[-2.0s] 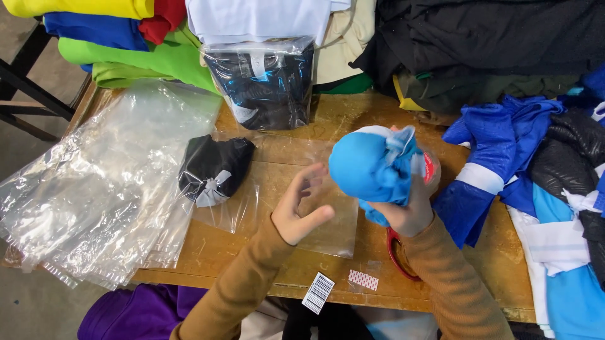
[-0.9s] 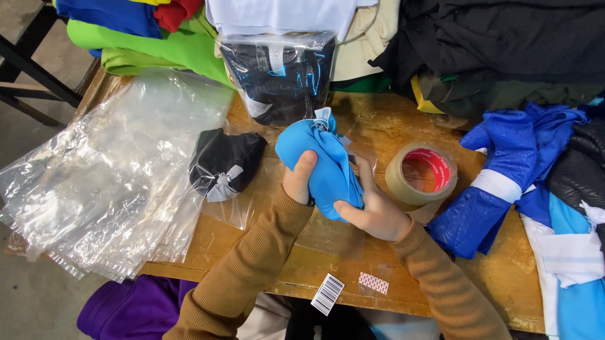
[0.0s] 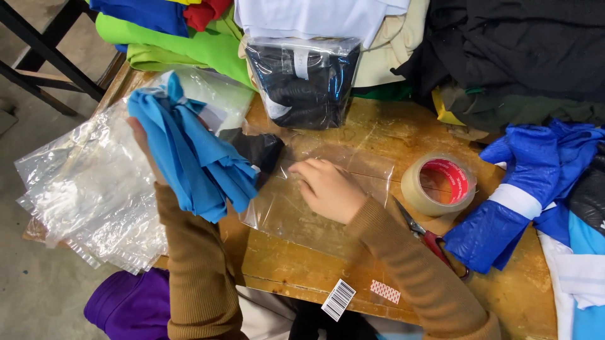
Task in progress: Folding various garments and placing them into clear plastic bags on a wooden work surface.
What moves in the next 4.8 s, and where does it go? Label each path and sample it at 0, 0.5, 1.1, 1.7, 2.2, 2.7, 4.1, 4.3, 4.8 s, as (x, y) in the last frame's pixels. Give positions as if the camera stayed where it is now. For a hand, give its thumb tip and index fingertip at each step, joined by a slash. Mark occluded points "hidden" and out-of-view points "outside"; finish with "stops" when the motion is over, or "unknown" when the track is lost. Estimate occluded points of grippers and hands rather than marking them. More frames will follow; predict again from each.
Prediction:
light blue tied fabric bundle: (192, 156) (151, 180) (156, 181) (150, 187) (156, 189) (167, 176) (173, 183) (165, 190) (139, 203)
black fabric bundle with white tie: (257, 154) (257, 154) (267, 186) (271, 112) (325, 99) hidden (314, 186) (289, 220) (289, 220)
clear plastic bag: (312, 198) (311, 197) (309, 205) (253, 108) (310, 84) hidden (391, 111) (359, 94) (342, 137)
left hand: (133, 121)/(192, 114) (96, 176)/(89, 155) (85, 178)/(139, 145) (81, 176)/(136, 142) (91, 161)/(127, 141) (97, 144)/(141, 128) (124, 157)/(152, 144) (125, 158)/(151, 149) (74, 185)/(111, 157)
right hand: (301, 179)/(291, 169) (234, 162)/(209, 150) (241, 152)/(246, 159) (305, 19)/(306, 35) outside/(377, 4) unknown

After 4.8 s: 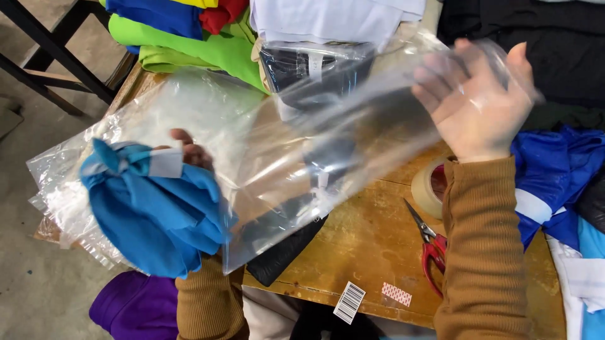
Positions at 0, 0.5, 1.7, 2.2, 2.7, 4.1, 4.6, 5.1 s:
light blue tied fabric bundle: (154, 206) (239, 227) (379, 164) (379, 189) (310, 196) (317, 121) (278, 161) (259, 162)
clear plastic bag: (354, 142) (204, 87) (229, 112) (219, 112) (237, 118) (373, 176) (325, 169) (324, 173)
left hand: (90, 188)/(128, 160) (245, 244)/(246, 184) (320, 203)/(279, 152) (282, 180)/(271, 182) (290, 179)/(289, 175) (443, 307)/(442, 293) (214, 150)/(214, 126) (217, 168)/(242, 129)
right hand: (517, 50)/(464, 49) (431, 94)/(401, 85) (373, 182)/(366, 158) (375, 200)/(367, 191) (298, 196)/(320, 186) (323, 118)/(323, 120) (283, 175)/(276, 143) (269, 174)/(271, 146)

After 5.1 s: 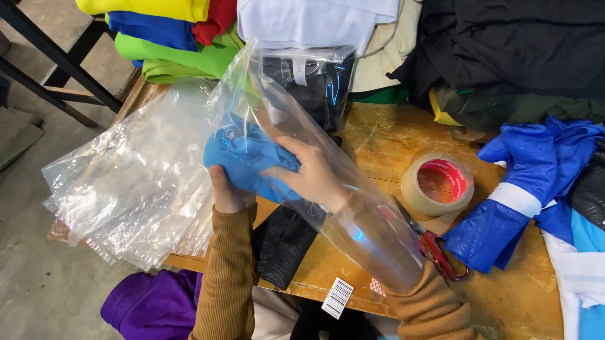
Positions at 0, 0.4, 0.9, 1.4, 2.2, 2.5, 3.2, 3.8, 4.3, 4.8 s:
light blue tied fabric bundle: (251, 161) (247, 166) (245, 160) (238, 170) (227, 172) (230, 171) (183, 167) (182, 171) (200, 175) (206, 173)
black fabric bundle with white tie: (288, 231) (288, 231) (288, 231) (288, 231) (288, 231) (288, 231) (288, 231) (312, 207) (355, 193) (361, 199)
clear plastic bag: (312, 170) (307, 175) (314, 171) (303, 178) (294, 178) (292, 173) (225, 155) (231, 164) (248, 165) (255, 172)
left hand: (210, 166)/(235, 130) (225, 157)/(239, 140) (227, 150)/(251, 138) (215, 145)/(239, 143) (224, 153)/(233, 152) (219, 140)/(230, 147) (147, 149)/(171, 147) (145, 158)/(173, 151) (169, 161)/(189, 164) (186, 158)/(197, 155)
right hand: (259, 171)/(260, 145) (253, 161)/(251, 150) (259, 175)/(253, 152) (251, 197)/(237, 160) (253, 192)/(248, 157) (264, 199)/(250, 154) (331, 244)/(341, 205) (327, 242)/(313, 207) (359, 237)/(365, 213) (367, 241)/(377, 211)

